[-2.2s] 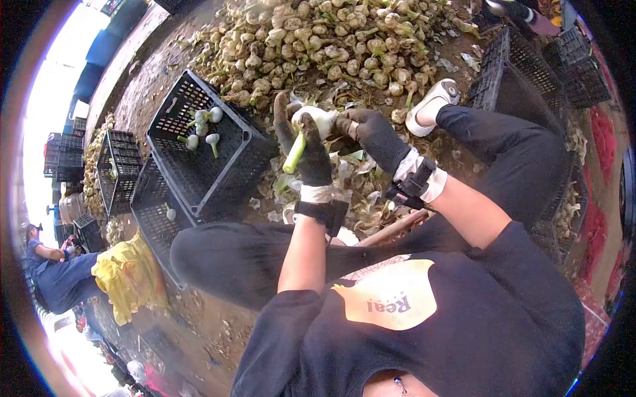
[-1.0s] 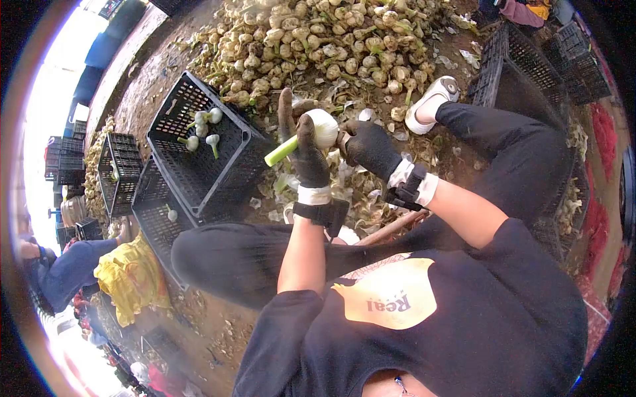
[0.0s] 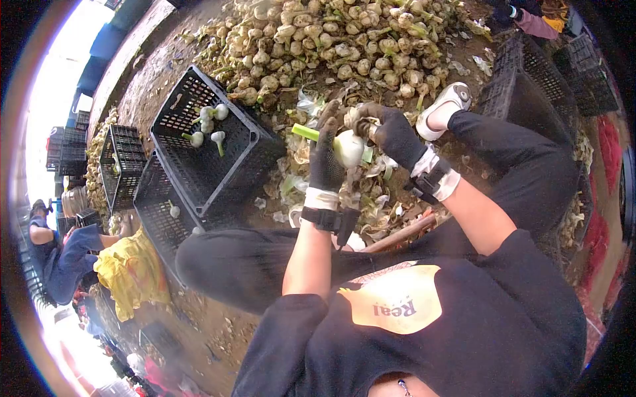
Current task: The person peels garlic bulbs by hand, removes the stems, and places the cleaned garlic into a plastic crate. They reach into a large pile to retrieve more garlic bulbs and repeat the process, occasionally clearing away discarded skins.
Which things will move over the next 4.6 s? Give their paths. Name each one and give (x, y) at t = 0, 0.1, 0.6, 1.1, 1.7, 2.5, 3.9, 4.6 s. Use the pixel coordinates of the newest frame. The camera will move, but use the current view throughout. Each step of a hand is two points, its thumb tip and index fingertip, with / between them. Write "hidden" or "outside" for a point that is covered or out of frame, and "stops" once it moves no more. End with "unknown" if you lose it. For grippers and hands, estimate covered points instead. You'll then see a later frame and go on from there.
garlic bulb with long green stem: (347, 147) (336, 141) (225, 142) (205, 132) stops
garlic bulb with short stem: hidden hidden hidden hidden (358, 110) (362, 119) (368, 122) (361, 126)
left hand: (340, 134)/(333, 116) (305, 120)/(313, 109) (251, 123)/(266, 107) (343, 120)/(340, 111) (365, 122)/(344, 95) (361, 123)/(365, 116) (377, 128)/(363, 117) (360, 122)/(361, 126)
right hand: (347, 124)/(346, 117) (349, 122)/(345, 118) (401, 107)/(406, 105) (404, 127)/(401, 119) (364, 103)/(359, 98) (373, 109)/(364, 115) (377, 120)/(372, 124) (373, 130)/(371, 113)

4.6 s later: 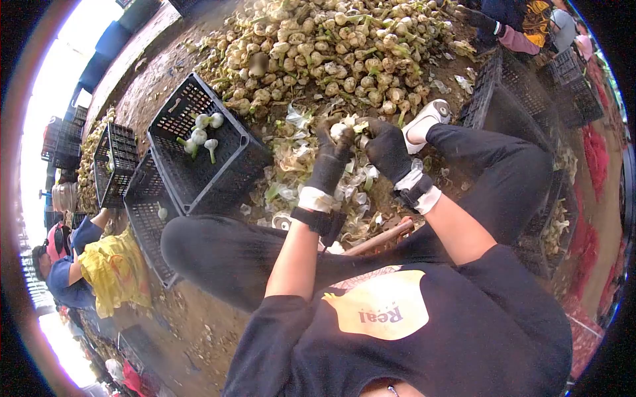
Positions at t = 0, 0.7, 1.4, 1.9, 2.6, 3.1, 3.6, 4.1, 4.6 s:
garlic bulb with short stem: (340, 132) (351, 130) (346, 132) (342, 136) (320, 132) (308, 133) (301, 132) (217, 145) (147, 177)
left hand: (339, 127)/(341, 132) (360, 142)/(344, 115) (351, 145)/(338, 117) (341, 147)/(330, 119) (304, 122)/(319, 102) (313, 129)/(301, 109) (318, 145)/(301, 129) (199, 154)/(213, 130) (247, 118)/(252, 107)
right hand: (350, 135)/(350, 120) (368, 123)/(368, 105) (362, 131)/(364, 122) (355, 134)/(355, 123) (346, 149)/(343, 139) (333, 151)/(339, 137) (328, 128)/(326, 128) (333, 143)/(330, 142) (399, 115)/(399, 114)

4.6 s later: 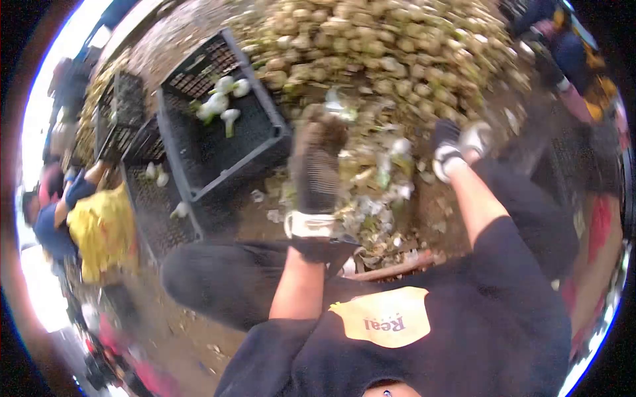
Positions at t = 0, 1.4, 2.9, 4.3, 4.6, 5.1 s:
garlic bulb with short stem: hidden (374, 111) (369, 117) (366, 145) (311, 141) (333, 147)
left hand: (307, 127)/(313, 111) (384, 151)/(358, 113) (390, 159)/(351, 120) (363, 145)/(363, 131) (291, 143)/(315, 117) (326, 151)/(336, 124)
right hand: (439, 137)/(440, 136) (382, 124)/(372, 113) (393, 122)/(385, 111) (384, 138)/(385, 126) (373, 170)/(365, 157) (371, 158)/(363, 149)

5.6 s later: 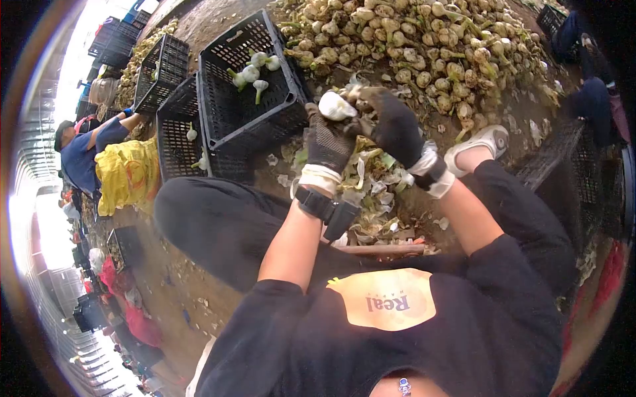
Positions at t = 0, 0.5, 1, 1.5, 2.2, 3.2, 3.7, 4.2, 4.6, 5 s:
garlic bulb with short stem: (334, 105) (255, 97) (253, 97) stops
garlic bulb with green stem: hidden hidden (423, 96) (364, 100) (326, 97) (319, 96) (325, 101) (318, 94) (335, 103) (306, 101)
left hand: (314, 104)/(333, 94) (257, 85)/(287, 73) (382, 120)/(376, 104) (368, 122)/(358, 92) (355, 113)/(321, 90) (339, 111)/(321, 92) (330, 99)/(330, 86) (324, 101)/(320, 73) (336, 102)/(334, 84) (283, 91)/(307, 77)
right hand: (360, 109)/(360, 92) (432, 115)/(434, 110) (418, 100)/(419, 94) (372, 97)/(366, 105) (351, 101)/(342, 98) (352, 104)/(349, 93) (355, 100)/(354, 89) (377, 135)/(368, 124) (354, 116)/(354, 109) (351, 153)/(351, 146)

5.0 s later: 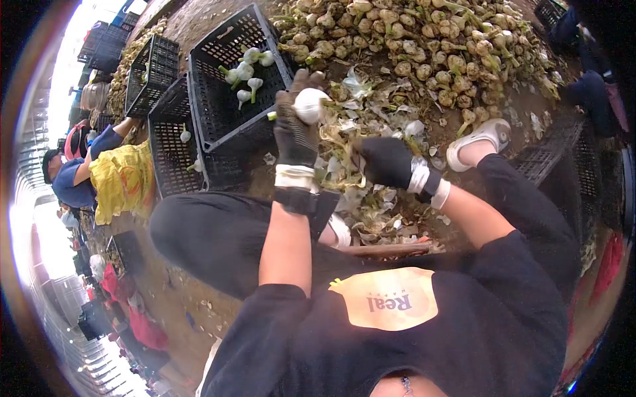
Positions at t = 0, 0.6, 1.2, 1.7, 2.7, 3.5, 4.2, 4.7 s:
garlic bulb with green stem: (310, 105) (311, 110) (287, 116) (257, 109) stops
garlic bulb with long thin stem: (468, 116) (468, 116) (468, 116) (444, 109) (356, 94) (352, 110) (358, 123) (386, 150)
left hand: (280, 90)/(305, 73) (281, 99)/(311, 84) (251, 105)/(282, 94) (291, 92)/(303, 84) (370, 109)/(344, 75) (328, 97)/(345, 99) (350, 118)/(336, 105) (379, 161)/(374, 135)
right hand: (354, 152)/(353, 145) (348, 118)/(335, 117) (392, 116)/(388, 109) (449, 143)/(450, 145) (369, 95)/(357, 90) (364, 114)/(359, 106) (363, 119)/(357, 110) (392, 104)/(385, 94)

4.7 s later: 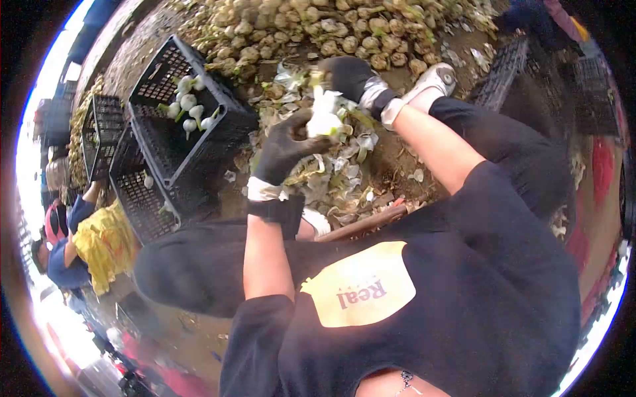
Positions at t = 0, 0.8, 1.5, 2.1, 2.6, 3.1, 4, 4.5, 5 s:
garlic bulb with long thin stem: (323, 123) (285, 89) (294, 99) (281, 98) (284, 106) (183, 137) (183, 137) hidden hidden
garlic bulb with thick green stem: hidden hidden hidden hidden hidden hidden (421, 82) (405, 66) (365, 85)
left hand: (319, 136)/(309, 113) (247, 105)/(251, 88) (258, 120)/(252, 103) (240, 122)/(239, 105) (261, 132)/(239, 93) (257, 105)/(248, 84) (313, 103)/(311, 91) (310, 102)/(302, 92) (361, 97)/(352, 71)
right hand: (321, 80)/(312, 73) (296, 83)/(298, 72) (325, 100)/(320, 88) (316, 98)/(313, 84) (286, 102)/(292, 95) (272, 124)/(263, 112) (410, 81)/(414, 78) (398, 73)/(396, 65) (368, 81)/(363, 82)

